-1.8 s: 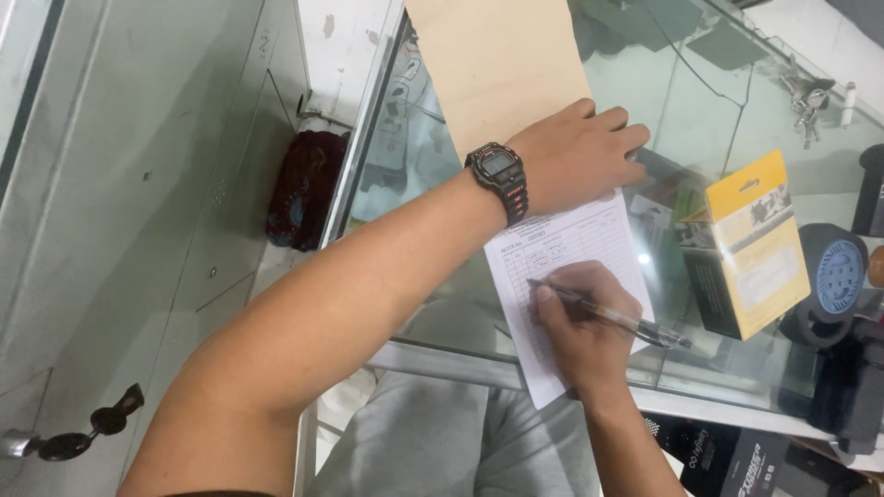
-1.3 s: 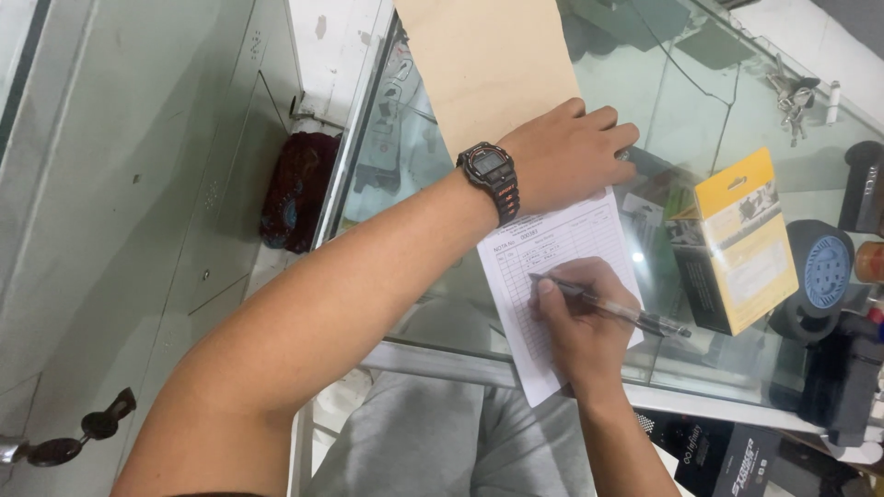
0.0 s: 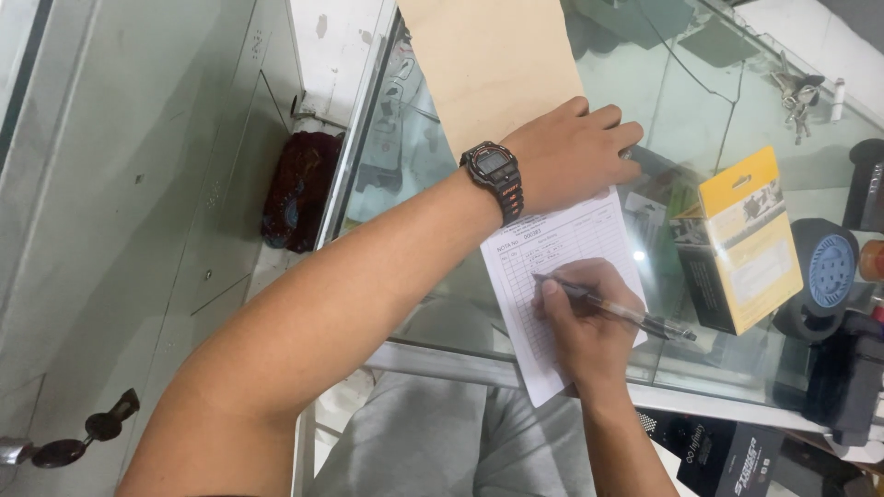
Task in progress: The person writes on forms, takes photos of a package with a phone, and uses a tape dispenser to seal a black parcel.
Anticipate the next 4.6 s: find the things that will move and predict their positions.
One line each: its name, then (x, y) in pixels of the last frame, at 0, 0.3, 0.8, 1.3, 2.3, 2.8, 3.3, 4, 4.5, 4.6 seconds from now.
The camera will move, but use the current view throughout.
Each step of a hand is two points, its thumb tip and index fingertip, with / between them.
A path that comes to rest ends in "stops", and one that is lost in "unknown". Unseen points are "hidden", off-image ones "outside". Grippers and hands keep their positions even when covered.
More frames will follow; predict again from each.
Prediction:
black and clear pen: (613, 306) (639, 284) (629, 296) (627, 297) (636, 296) (648, 291) stops
left hand: (601, 184)/(613, 177) (603, 184)/(612, 177) (632, 195)/(622, 194) (623, 192)/(614, 196) (616, 185)/(615, 194) (612, 184)/(613, 193) stops
right hand: (550, 282)/(562, 279) (576, 269)/(585, 266) (557, 272)/(569, 267) (555, 271)/(567, 268) (571, 269)/(580, 268) (575, 266)/(589, 263) (571, 265)/(583, 263) (572, 264)/(582, 262) (576, 264)/(586, 264) (580, 263)/(589, 265)

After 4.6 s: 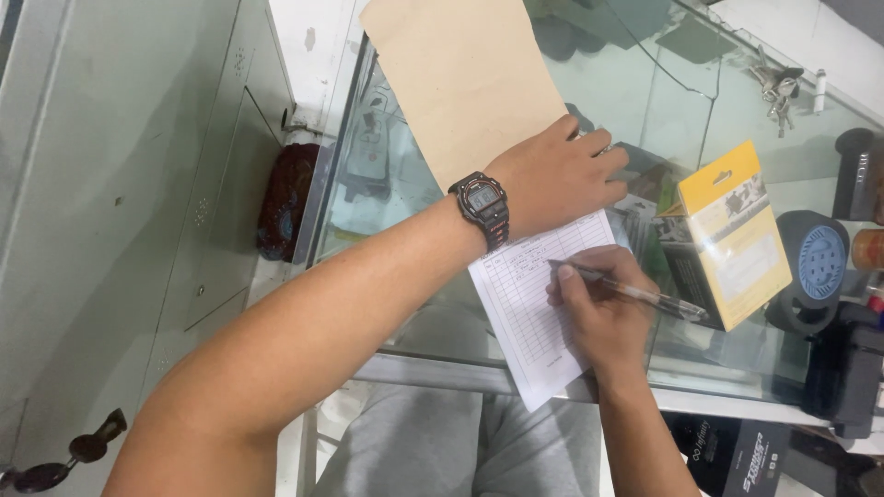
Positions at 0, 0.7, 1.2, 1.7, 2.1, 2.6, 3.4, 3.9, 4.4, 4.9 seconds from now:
black and clear pen: (627, 289) (675, 285) (663, 270) (663, 268) (666, 270) (669, 270) (676, 266) (674, 283) (690, 345) (682, 352)
receipt book with tan cover: (518, 218) (515, 218) (509, 217) (511, 216) (511, 218) (511, 218) (511, 216) (506, 212) (501, 209) (501, 207)
right hand: (562, 265)/(571, 267) (607, 256)/(613, 256) (598, 250)/(609, 251) (599, 248)/(608, 250) (603, 249)/(610, 250) (607, 249)/(616, 248) (615, 242)/(621, 242) (608, 263)/(616, 263) (630, 319)/(640, 326) (621, 324)/(628, 330)

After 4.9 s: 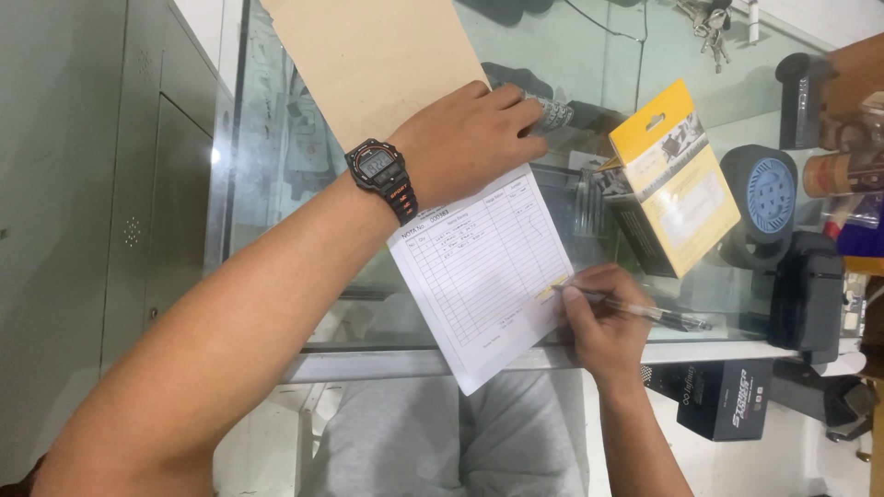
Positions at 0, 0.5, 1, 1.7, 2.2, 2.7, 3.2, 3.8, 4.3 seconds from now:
black and clear pen: (633, 306) (632, 304) (640, 305) (636, 303) (639, 301) (642, 296) (645, 294) (634, 316) (697, 254)
left hand: (503, 137)/(514, 158) (504, 135)/(515, 154) (508, 137)/(516, 155) (508, 137)/(516, 156) (509, 138)/(518, 155) (509, 137)/(515, 157) (510, 138)/(517, 156) (504, 134)/(520, 155) (485, 106)/(519, 113)
right hand: (572, 286)/(579, 291) (570, 285)/(581, 291) (577, 283)/(587, 292) (572, 283)/(584, 290) (575, 280)/(585, 288) (583, 277)/(591, 283) (587, 274)/(594, 283) (575, 290)/(579, 296) (614, 244)/(622, 230)

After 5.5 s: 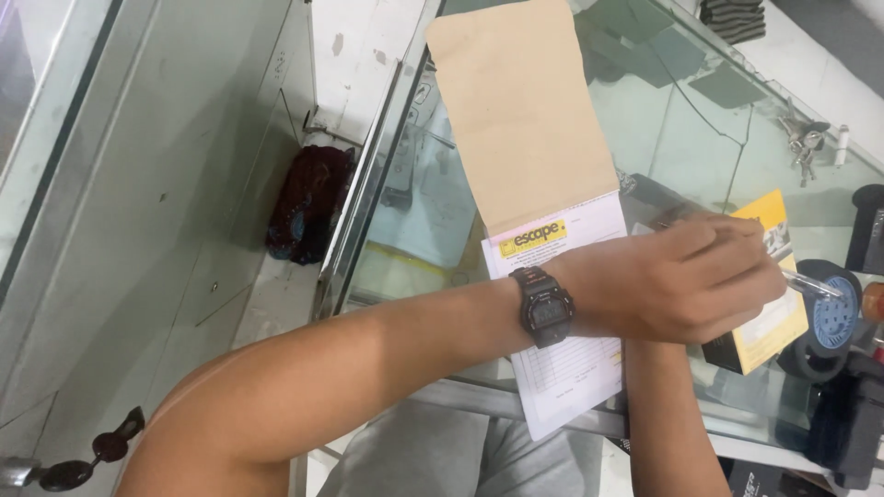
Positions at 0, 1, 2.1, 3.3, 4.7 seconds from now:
black and clear pen: (787, 275) (727, 248) (713, 210) (709, 191) (666, 216)
receipt book with tan cover: (551, 221) (551, 221) (521, 205) (489, 170) (544, 211)
left hand: (767, 262)/(751, 272) (776, 305)/(753, 290) (581, 87)/(576, 64) (597, 100)/(572, 69) (635, 174)/(619, 94)
right hand: (701, 212)/(686, 228) (766, 262)/(720, 261) (659, 205)/(675, 207) (685, 213)/(673, 214) (599, 203)/(607, 204)

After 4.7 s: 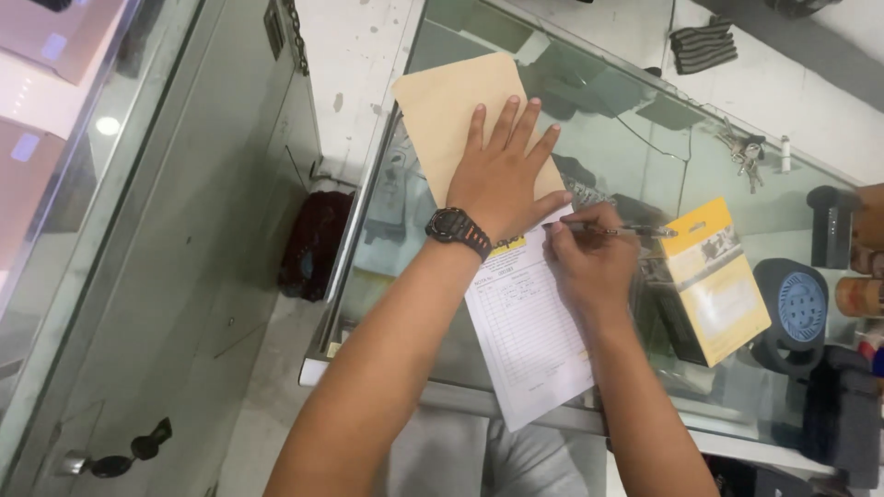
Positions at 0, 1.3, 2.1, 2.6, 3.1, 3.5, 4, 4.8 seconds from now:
black and clear pen: (610, 228) (621, 231) (629, 229) (638, 307) (626, 322) stops
receipt book with tan cover: (508, 232) (507, 232) (509, 232) (505, 237) (506, 263) (510, 255) stops
black smartphone: outside outside outside outside outside (881, 449) (856, 468) outside
right hand: (551, 221)/(559, 222) (570, 215)/(578, 222) (576, 216)/(582, 220) (622, 341)/(648, 317) (710, 480)/(707, 464) (857, 449)/(883, 456) unknown

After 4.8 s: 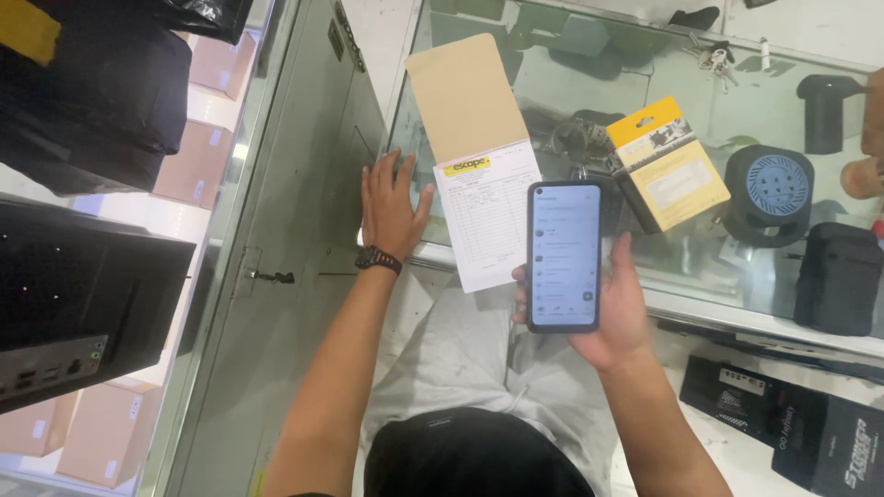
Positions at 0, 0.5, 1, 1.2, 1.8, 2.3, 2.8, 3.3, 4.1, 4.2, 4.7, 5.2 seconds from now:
black smartphone: (564, 257) (539, 243) (535, 252) (531, 249) (523, 256) (517, 254) (514, 264) (513, 282) stops
right hand: (621, 238)/(542, 230) (574, 264)/(540, 225) (577, 279)/(538, 235) (577, 290)/(539, 238) (554, 338)/(535, 250) (557, 322)/(535, 245) (536, 328)/(530, 253) (538, 325)/(536, 257) stops

